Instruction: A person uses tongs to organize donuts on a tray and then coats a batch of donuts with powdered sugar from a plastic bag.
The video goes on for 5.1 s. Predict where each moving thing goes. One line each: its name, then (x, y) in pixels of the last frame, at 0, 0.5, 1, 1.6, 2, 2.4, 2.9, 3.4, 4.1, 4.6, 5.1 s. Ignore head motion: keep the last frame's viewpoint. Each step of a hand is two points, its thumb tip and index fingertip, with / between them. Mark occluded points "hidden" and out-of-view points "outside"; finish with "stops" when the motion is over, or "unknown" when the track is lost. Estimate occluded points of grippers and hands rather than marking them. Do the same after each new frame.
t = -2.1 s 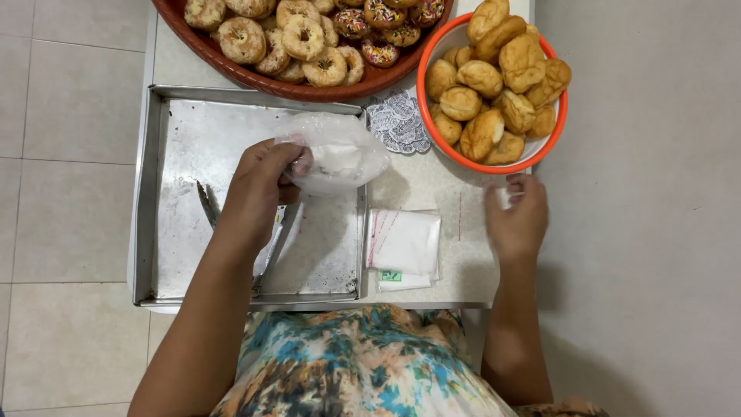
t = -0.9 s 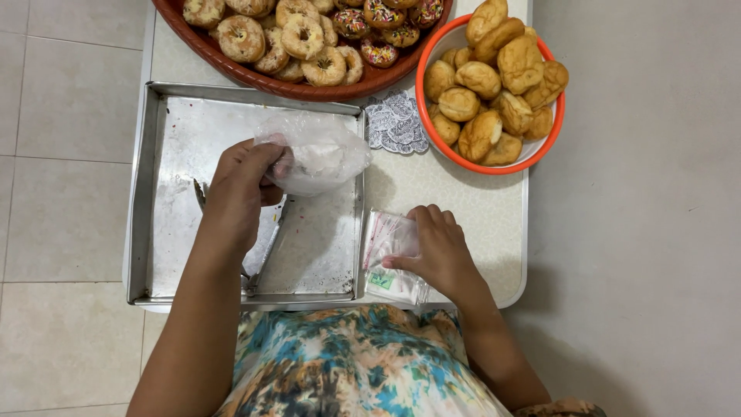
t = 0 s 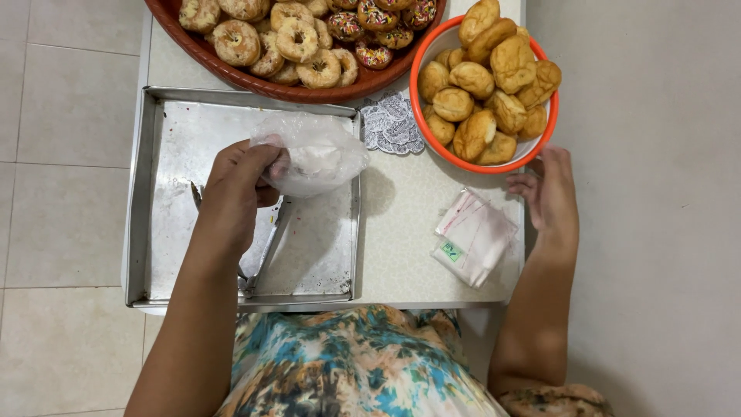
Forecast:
plastic bag of powdered sugar: (310, 153) (299, 153) (296, 155) (297, 159) (217, 158) (169, 169) (129, 177) (113, 174) (163, 163) (181, 167) (189, 166)
orange-rimmed bowl of donuts: (484, 94) (513, 106) (433, 181) stops
metal tongs: (261, 247) (261, 247) (261, 247) (261, 247) (261, 247) (246, 242) (262, 223) (352, 234) (484, 158) (354, 210) (424, 137)
flat wrinkled donut: (513, 64) (556, 76) (449, 151) (444, 156) (444, 156) (444, 156) (444, 156) (444, 156) (438, 139) (293, 207) (293, 207)
round golden donut: (480, 20) (520, 21) (394, 123) (388, 129) stops
oblong browned donut: (492, 39) (532, 47) (416, 140) (410, 147) (410, 147) (410, 147) (410, 147) (410, 147) (410, 147) (410, 147) (416, 138)
crinkled browned donut: (542, 82) (584, 97) (481, 142) (471, 144) stops
round golden donut: (471, 79) (503, 93) (417, 182) stops
golden donut with pale band: (507, 112) (543, 132) (467, 189) stops
split golden donut: (474, 136) (501, 160) (450, 227) stops
dimpled golden donut: (453, 103) (479, 121) (411, 208) stops
round golden donut: (533, 122) (568, 140) (493, 175) (487, 172) stops
left hand: (277, 153)/(275, 176) (257, 148)/(255, 169) (251, 145)/(254, 170) (248, 151)/(250, 179) (155, 161)/(178, 163) (92, 175)/(131, 179) (51, 189)/(72, 195) (3, 194)/(49, 176) (99, 168)/(95, 210) (123, 173)/(150, 185) (148, 171)/(161, 189)
right hand: (550, 149)/(544, 148) (559, 166)/(565, 160) (503, 195)/(498, 184) (510, 119)/(493, 111) (309, 250)/(311, 251) (278, 233)/(265, 185) (262, 250)/(267, 181) (359, 266)/(347, 207) (474, 181)/(485, 131) (359, 246)/(347, 181) (427, 167)/(430, 108)

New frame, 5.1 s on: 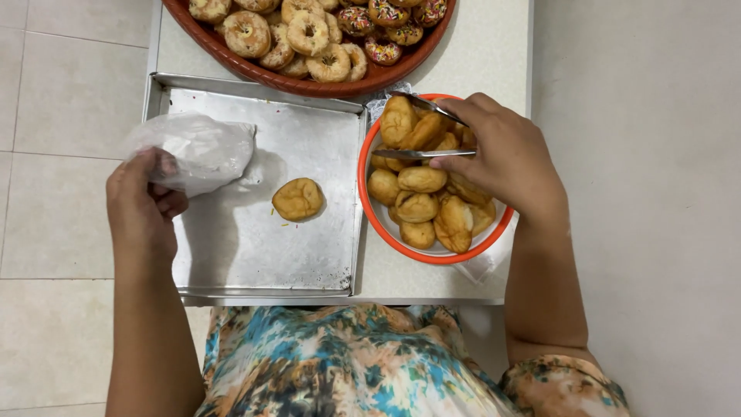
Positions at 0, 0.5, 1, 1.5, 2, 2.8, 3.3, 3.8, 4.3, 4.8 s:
metal tongs: (433, 131) (422, 120) (355, 143) (517, 150) (365, 164) (490, 160) (463, 165) (460, 135) (427, 151) (474, 116)
round golden donut: (397, 122) (380, 105) (291, 113) stops
oblong browned donut: (425, 132) (416, 120) (333, 161) stops
crinkled browned donut: (482, 138) (482, 138) (482, 138) (481, 138) (318, 161) (252, 169) stops
round golden donut: (421, 178) (421, 178) (421, 178) (421, 178) (421, 178) (421, 178) (423, 174) (397, 145) (295, 144) (295, 144)
left hand: (152, 156)/(165, 175) (140, 164)/(157, 182) (116, 160)/(127, 160) (149, 178)/(145, 156) (144, 177)/(133, 151) (143, 178)/(128, 154) (144, 173)/(127, 153) (144, 176)/(130, 154) stops
right hand: (434, 162)/(440, 103) (424, 156)/(435, 94) (362, 177)/(359, 116) (513, 180)/(523, 132) (370, 198)/(356, 139) (500, 192)/(497, 138) (488, 174)/(471, 142) (474, 154)/(470, 116) (416, 184)/(413, 136) (478, 134)/(497, 107)

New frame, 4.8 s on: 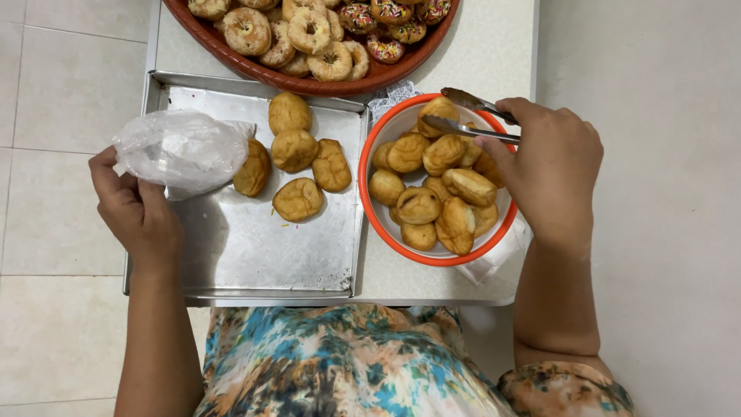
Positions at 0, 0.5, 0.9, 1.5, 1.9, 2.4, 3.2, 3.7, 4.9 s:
metal tongs: (477, 118) (390, 155) (448, 150) (529, 191) (524, 171) (479, 157) (473, 141) (491, 135) (364, 177)
round golden donut: (438, 116) (334, 162) (290, 171) stops
golden donut with pale band: (470, 185) (470, 185) (470, 185) (470, 185) (457, 158) (351, 118) stops
split golden donut: (455, 225) (455, 225) (455, 225) (455, 225) (455, 225) (455, 225) (405, 116) (328, 130) (328, 130)
plump golden donut: (443, 153) (443, 153) (443, 153) (443, 153) (443, 153) (443, 153) (443, 153) (443, 153) (320, 179)
right hand: (481, 135)/(500, 108) (404, 179)/(408, 130) (450, 180)/(467, 128) (535, 211)/(548, 173) (529, 190)/(547, 153) (475, 184)/(497, 142) (469, 174)/(491, 126) (484, 162)/(507, 124) (383, 199)/(372, 163)

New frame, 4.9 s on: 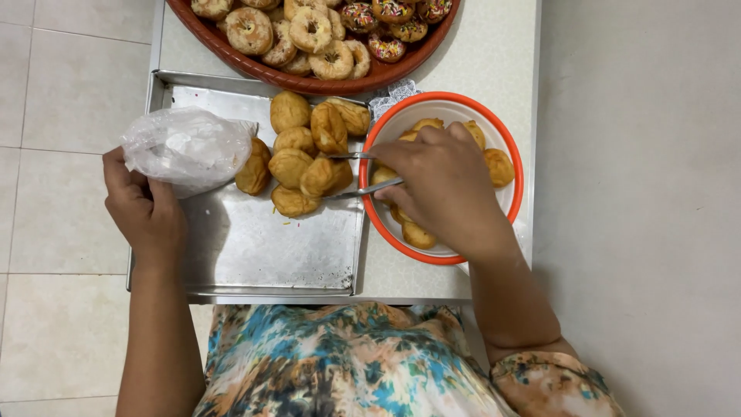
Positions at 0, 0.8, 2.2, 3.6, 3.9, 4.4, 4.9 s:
metal tongs: (365, 174) (304, 251) (482, 173) (515, 156) (553, 178) (559, 189) (522, 174)
dimpled golden donut: (419, 203) (419, 203) (416, 176) stops
round golden donut: (498, 167) (498, 167) (498, 167) (453, 154) stops
small dark golden donut: (472, 181) (472, 181) (472, 181) (472, 181) (472, 181) (498, 173) (483, 172)
left hand: (149, 170)/(145, 157) (173, 183)/(130, 128) (185, 170)/(171, 146) (188, 173)/(174, 148) stops
right hand: (383, 196)/(373, 160) (324, 265)/(310, 231) (515, 191)/(507, 165) (533, 172)/(528, 153) (567, 198)/(569, 167) (586, 206)/(585, 191) (543, 185)/(544, 178)

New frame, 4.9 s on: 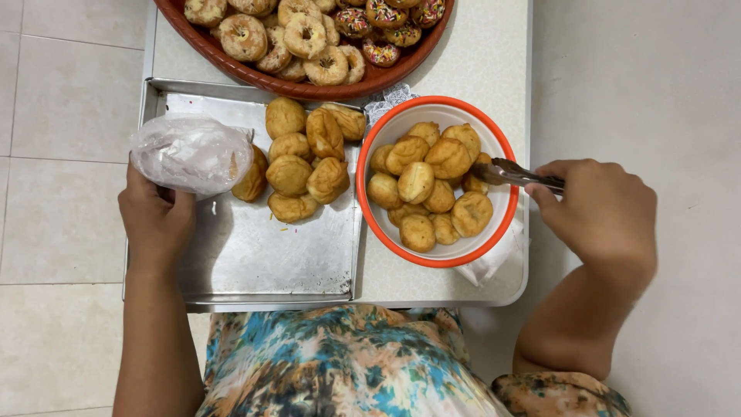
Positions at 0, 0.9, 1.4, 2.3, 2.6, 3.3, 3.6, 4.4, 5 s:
plastic bag of powdered sugar: (191, 155) (168, 160) (296, 147) (545, 152) (553, 142) (535, 112) (510, 111) (504, 172) (535, 135)
metal tongs: (518, 176) (292, 252) stops
left hand: (183, 184)/(167, 154) (140, 163)/(143, 164) (257, 174)/(254, 156) (326, 171)/(326, 158) (245, 160)/(245, 153) (180, 166)/(184, 158) stops
right hand: (538, 187)/(538, 179) (306, 271)/(294, 233) (413, 182)/(379, 138) (572, 125)/(572, 123) (580, 111)/(584, 112) (554, 82)/(566, 96) (523, 80)/(533, 85) (510, 147)/(521, 145) (555, 107)/(560, 115)

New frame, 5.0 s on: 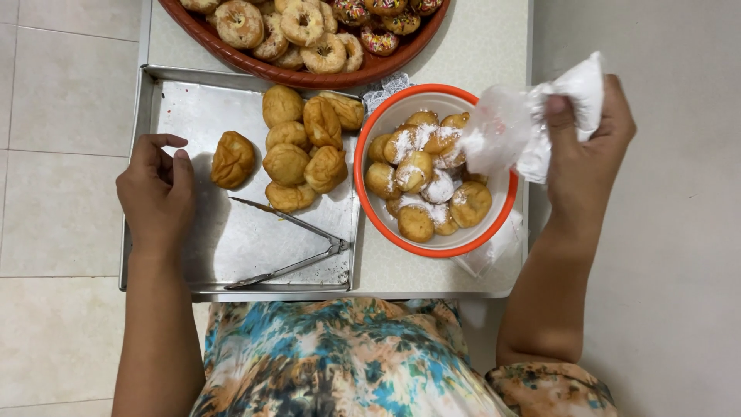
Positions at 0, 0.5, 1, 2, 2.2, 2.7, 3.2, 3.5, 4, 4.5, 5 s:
plastic bag of powdered sugar: (535, 120) (504, 109) (469, 126) (504, 136) (511, 152) (544, 158) (551, 116) (537, 85) (484, 75) (497, 81) (479, 161)
right hand: (555, 91)/(561, 100) (527, 79)/(528, 77) (474, 94)/(486, 100) (519, 107)/(522, 107) (528, 123)/(543, 135) (557, 126)/(571, 142) (567, 85)/(583, 104) (549, 52)/(567, 71) (484, 50)/(496, 46) (508, 53)/(524, 62) (491, 143)/(494, 131)

